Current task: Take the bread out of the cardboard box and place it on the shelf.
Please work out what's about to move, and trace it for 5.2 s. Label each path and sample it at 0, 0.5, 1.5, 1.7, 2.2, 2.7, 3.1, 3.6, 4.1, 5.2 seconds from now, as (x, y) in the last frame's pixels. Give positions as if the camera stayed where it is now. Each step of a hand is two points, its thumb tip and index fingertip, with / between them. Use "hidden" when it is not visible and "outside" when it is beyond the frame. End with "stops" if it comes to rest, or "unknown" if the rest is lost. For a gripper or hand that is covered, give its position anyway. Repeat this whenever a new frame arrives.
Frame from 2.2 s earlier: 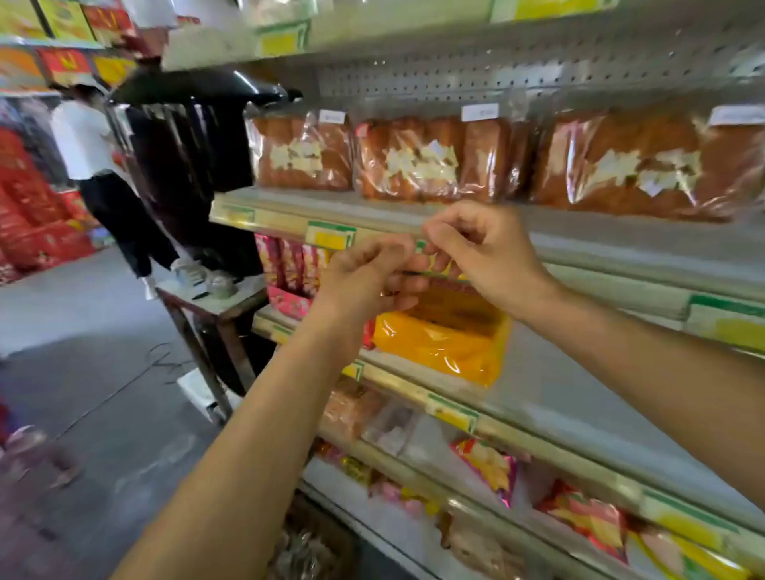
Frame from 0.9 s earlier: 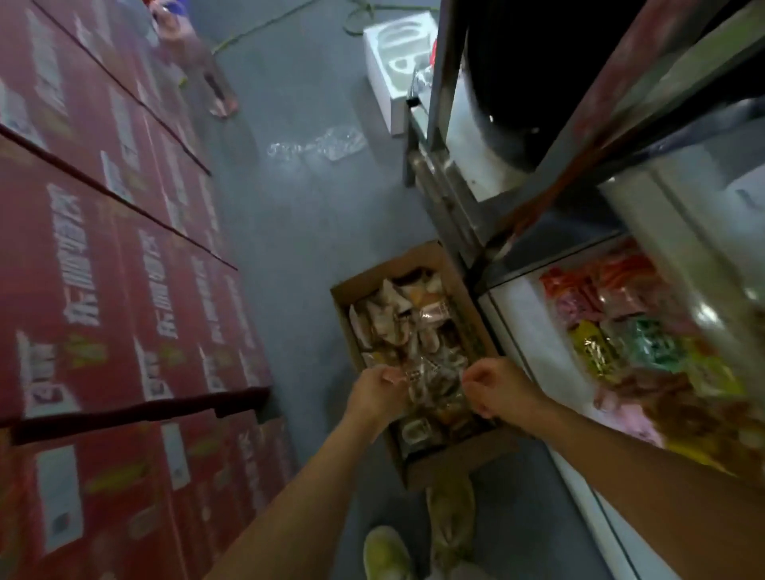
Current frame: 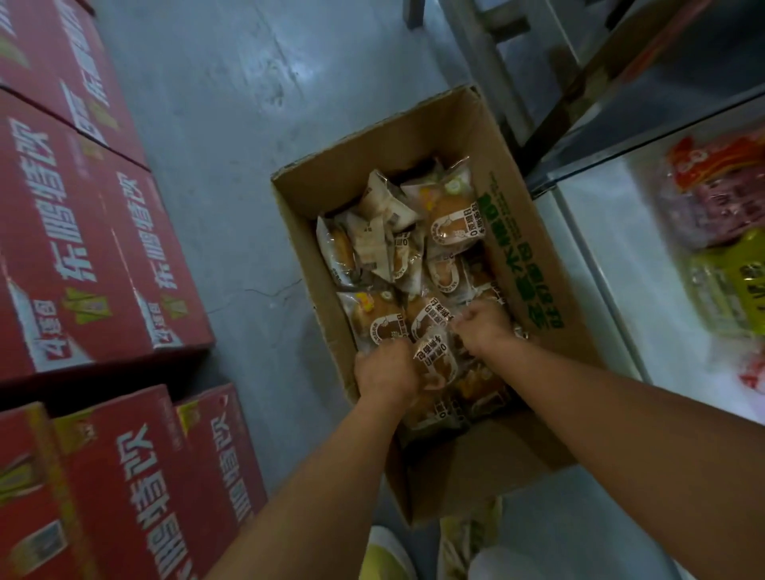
small bread bun in clear wrapper: (435, 318) (486, 274) hidden hidden hidden hidden hidden hidden hidden hidden
left hand: (436, 377)/(410, 353) (439, 383)/(426, 366) unknown
right hand: (457, 321)/(460, 324) (543, 303)/(557, 317) unknown

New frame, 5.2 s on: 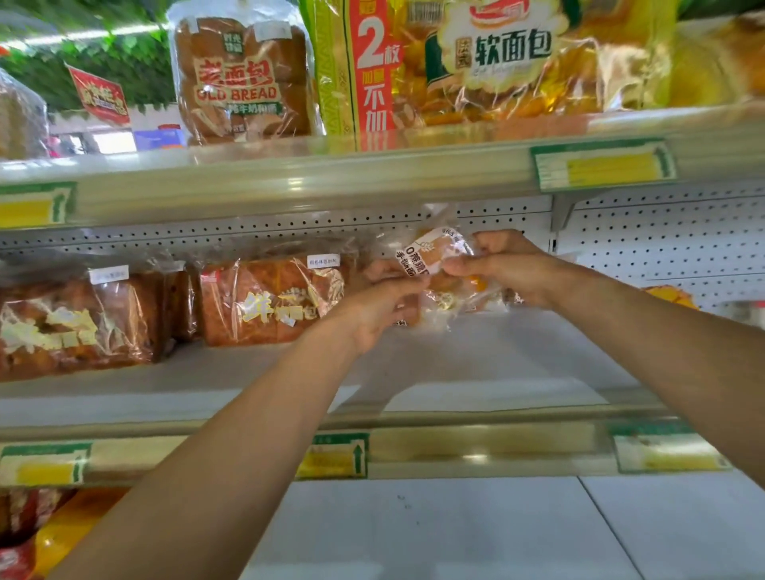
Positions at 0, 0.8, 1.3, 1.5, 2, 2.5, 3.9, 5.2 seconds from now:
small bread bun in clear wrapper: (406, 311) (420, 301) (419, 298) (408, 298) stops
small bread bun in clear wrapper: (442, 270) (484, 297) (483, 296) (466, 298) (485, 289) stops
left hand: (432, 285)/(417, 273) (411, 322)/(410, 246) (422, 312)/(406, 249) (413, 305)/(394, 260) (204, 324)/(211, 318) outside outside outside
right hand: (441, 271)/(446, 264) (479, 295)/(479, 271) (464, 282)/(459, 247) (443, 272)/(435, 255) (250, 307)/(240, 306) outside outside outside

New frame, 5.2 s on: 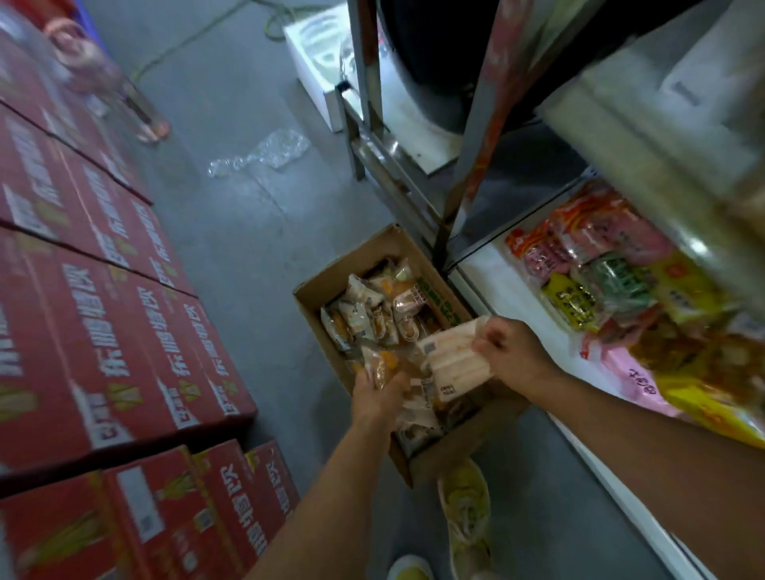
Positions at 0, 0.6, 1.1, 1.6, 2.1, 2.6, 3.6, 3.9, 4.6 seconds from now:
small bread bun in clear wrapper: (457, 358) (697, 452) hidden hidden hidden hidden hidden hidden hidden
small bread bun in clear wrapper: (387, 368) outside hidden hidden hidden hidden hidden hidden hidden
left hand: (402, 374)/(386, 367) (520, 339)/(608, 374) unknown

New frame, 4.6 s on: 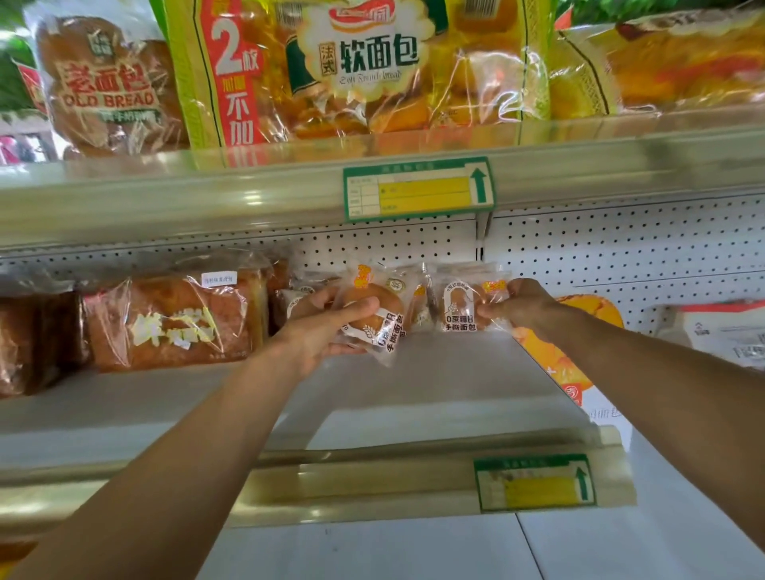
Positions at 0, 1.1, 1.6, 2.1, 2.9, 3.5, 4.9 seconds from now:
small bread bun in clear wrapper: (375, 311) (348, 309) (303, 326) stops
left hand: (378, 305)/(367, 292) (287, 287)/(288, 288) (242, 312)/(246, 306) (242, 319)/(245, 316) outside outside outside
right hand: (474, 313)/(496, 295) (346, 325)/(364, 308) (307, 349)/(312, 336) (304, 358)/(335, 335) outside outside outside

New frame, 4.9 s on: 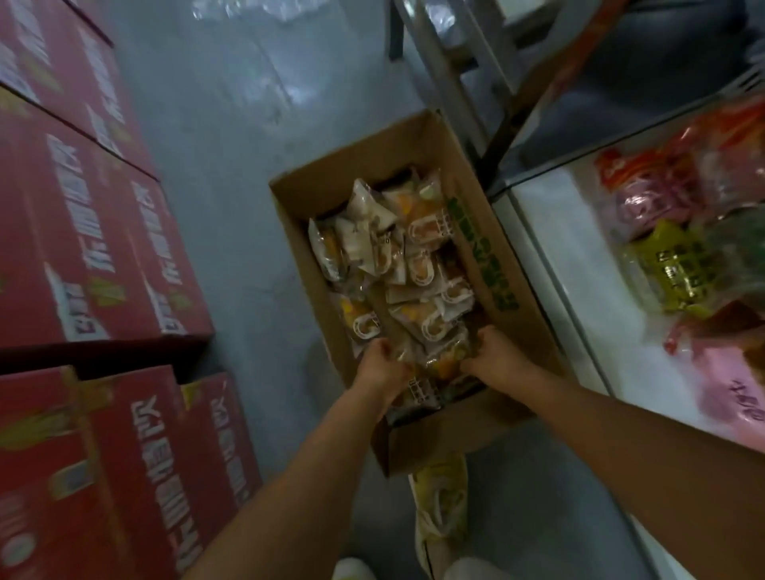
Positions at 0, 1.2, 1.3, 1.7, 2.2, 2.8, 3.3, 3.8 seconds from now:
small bread bun in clear wrapper: (447, 355) (483, 329) (499, 334) hidden hidden hidden hidden hidden
small bread bun in clear wrapper: (410, 389) (399, 393) (397, 394) outside hidden hidden hidden hidden
right hand: (461, 366)/(468, 348) (515, 325)/(513, 346) (544, 327)/(545, 360) unknown

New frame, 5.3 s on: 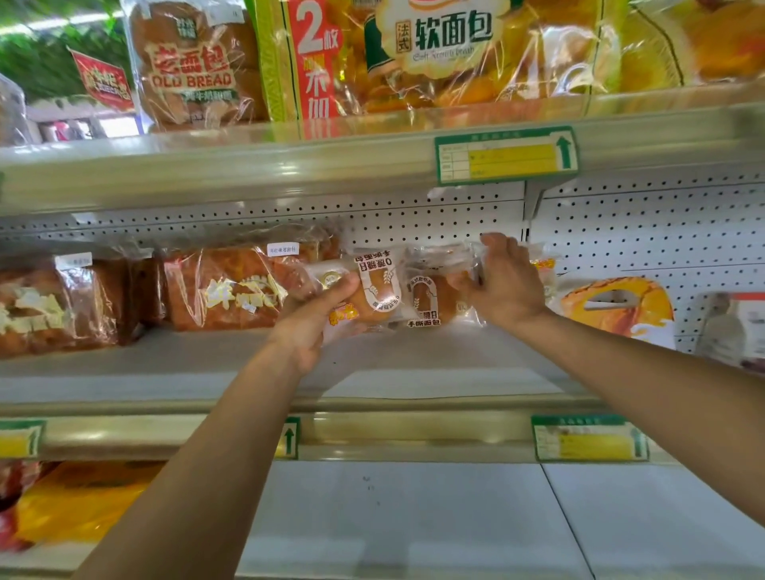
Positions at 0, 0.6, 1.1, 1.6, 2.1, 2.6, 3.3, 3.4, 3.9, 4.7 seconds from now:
small bread bun in clear wrapper: (438, 295) (432, 303) (427, 312) (440, 295) (440, 295) (443, 296) (474, 385) (474, 385) hidden hidden
small bread bun in clear wrapper: (365, 291) (435, 287) (484, 292) (533, 291) (526, 290) (533, 292) (614, 400) (614, 400) hidden hidden
left hand: (362, 283)/(354, 282) (387, 248)/(385, 268) (460, 284)/(441, 268) (437, 323)/(439, 258) (436, 310)/(441, 260) (447, 285)/(421, 258) outside outside outside outside
right hand: (450, 275)/(484, 243) (435, 282)/(432, 275) (489, 302)/(489, 286) (538, 295)/(565, 294) (535, 301)/(554, 293) (549, 286)/(574, 271) outside outside outside outside

